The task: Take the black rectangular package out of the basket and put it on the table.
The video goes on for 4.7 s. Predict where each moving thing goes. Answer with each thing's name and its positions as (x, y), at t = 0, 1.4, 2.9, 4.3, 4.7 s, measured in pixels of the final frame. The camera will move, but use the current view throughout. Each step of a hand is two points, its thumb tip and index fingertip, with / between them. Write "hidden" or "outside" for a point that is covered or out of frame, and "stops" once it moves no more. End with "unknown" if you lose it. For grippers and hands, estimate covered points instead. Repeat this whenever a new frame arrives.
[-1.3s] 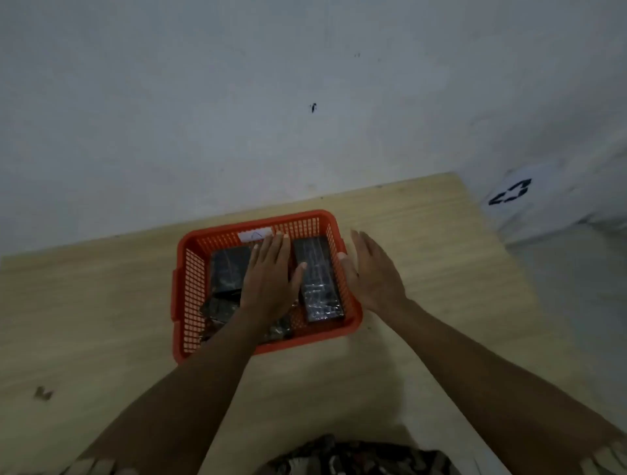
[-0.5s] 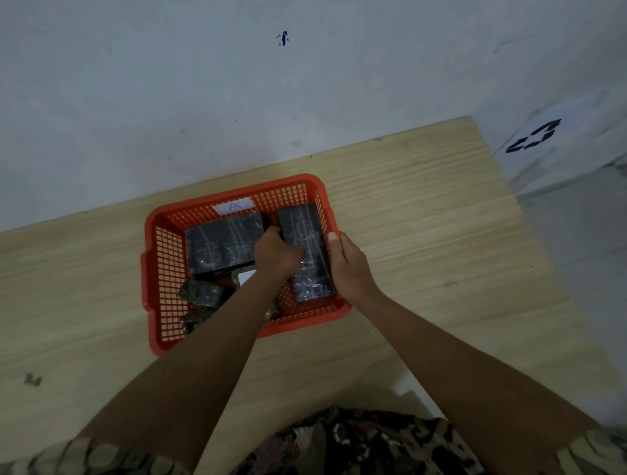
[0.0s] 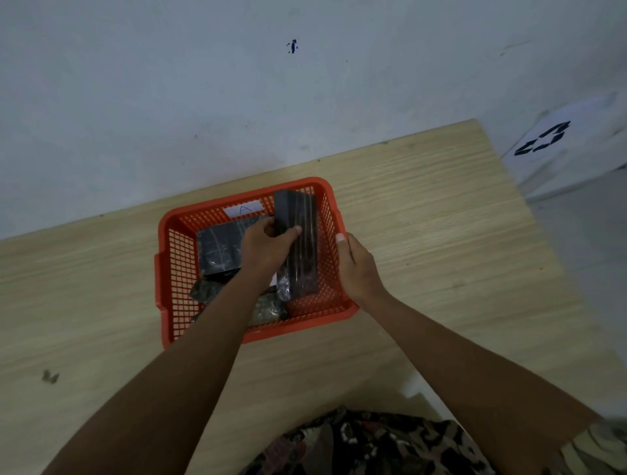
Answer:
long black rectangular package: (296, 244) (269, 173) (252, 203) stops
wide black rounded package: (221, 247) (221, 247) (221, 247) (298, 183) (313, 176)
orange plastic basket: (256, 262) (256, 262) (256, 262) (275, 294) (276, 294)
left hand: (299, 226)/(288, 222) (274, 178)/(268, 167) (180, 265)/(167, 253) (176, 275)/(178, 278) (177, 275)/(178, 279)
right hand: (339, 234)/(326, 243) (343, 236)/(324, 241) (273, 249)/(272, 238) (307, 200)/(304, 175) (305, 199)/(307, 170)

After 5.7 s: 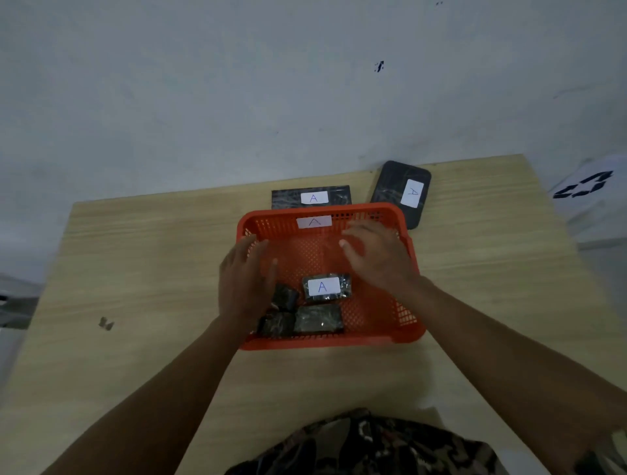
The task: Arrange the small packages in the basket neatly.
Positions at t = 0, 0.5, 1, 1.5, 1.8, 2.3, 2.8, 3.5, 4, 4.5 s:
small shiny package labeled A: (326, 287) (324, 288) (356, 294) (370, 322) stops
small greenish wrapped package: (318, 319) (318, 319) (318, 319) (318, 319) (313, 318) (323, 327) (316, 310) (354, 288) (358, 293) hidden
left hand: (272, 263)/(264, 244) (319, 352)/(315, 328) (307, 346)/(307, 336) (310, 344)/(309, 336) (309, 345)/(308, 337) (318, 341)/(316, 332) (320, 343)/(318, 333) (321, 345)/(313, 344) (320, 345)/(312, 343) (316, 341)/(306, 316)
right hand: (343, 242)/(344, 233) (331, 305)/(329, 269) (368, 313)/(356, 275) (360, 318)/(363, 309) (321, 330)/(319, 318) (333, 312)/(328, 295) (328, 307)/(326, 314) (370, 293)/(360, 275) (352, 287)/(339, 270) (325, 283)/(321, 270)

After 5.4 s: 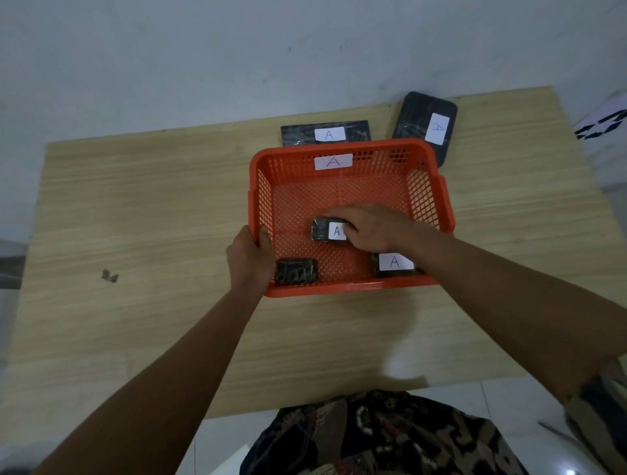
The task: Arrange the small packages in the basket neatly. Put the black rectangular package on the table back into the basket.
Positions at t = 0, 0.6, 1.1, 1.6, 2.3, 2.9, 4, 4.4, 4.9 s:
small narrow dark package: (332, 230) (339, 235) (342, 232) stops
small dark wrapped package: (296, 271) (296, 271) (294, 271) (297, 269) (339, 244) (352, 272) (350, 265) stops
left hand: (260, 226)/(260, 234) (259, 226)/(262, 234) (259, 226)/(261, 234) (259, 225)/(261, 233) (259, 227)/(260, 235) (260, 226)/(260, 234) (261, 228)/(257, 231) (327, 174)/(312, 145) (369, 148)/(351, 150)
right hand: (342, 224)/(324, 212) (338, 248)/(328, 224) (303, 275)/(290, 265) (308, 277)/(291, 258) (342, 208)/(331, 231) (340, 263)/(336, 263) (357, 255)/(362, 247) (387, 177)/(388, 187) (417, 119)/(452, 116)

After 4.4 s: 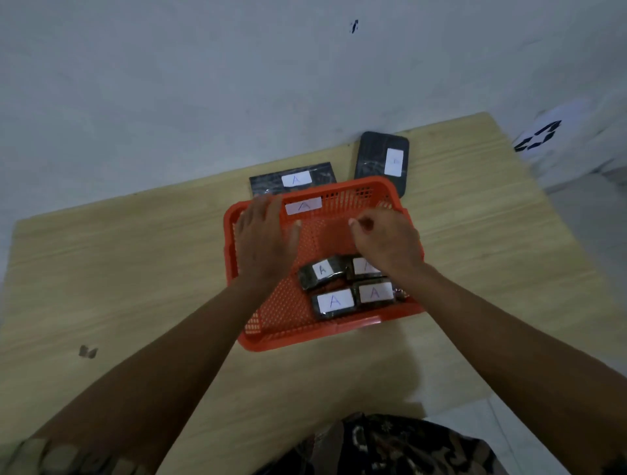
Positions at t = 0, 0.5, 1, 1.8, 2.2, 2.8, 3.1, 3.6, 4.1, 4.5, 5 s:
long black rectangular package: (293, 181) (293, 181) (293, 181) (293, 181) (293, 181) (293, 181) (293, 181) (302, 183) (298, 170) (257, 162) (281, 273)
wide black rounded package: (382, 162) (379, 157) (371, 151) (337, 224) (325, 231) (326, 240) (333, 241) stops
orange plastic basket: (325, 264) (325, 264) (327, 265) (326, 266) (325, 266) (325, 266) (331, 262) (330, 269) (328, 273) (331, 278) (331, 272)
left hand: (297, 222)/(279, 197) (333, 190)/(317, 193) (333, 190)/(314, 195) (286, 201)/(271, 205) (286, 202)/(272, 204) (287, 201)/(271, 206) (286, 166)/(275, 179) (301, 192)/(266, 192) (297, 173)/(271, 176) (263, 168)/(228, 183) (285, 276)/(258, 285)
right hand: (353, 218)/(355, 226) (374, 157)/(404, 150) (366, 157)/(396, 138) (337, 212)/(324, 190) (335, 210)/(327, 193) (333, 228)/(328, 212) (361, 199)/(368, 176) (388, 189)/(391, 184) (387, 191)/(391, 193) (381, 196)/(382, 203) (397, 207)/(394, 223)

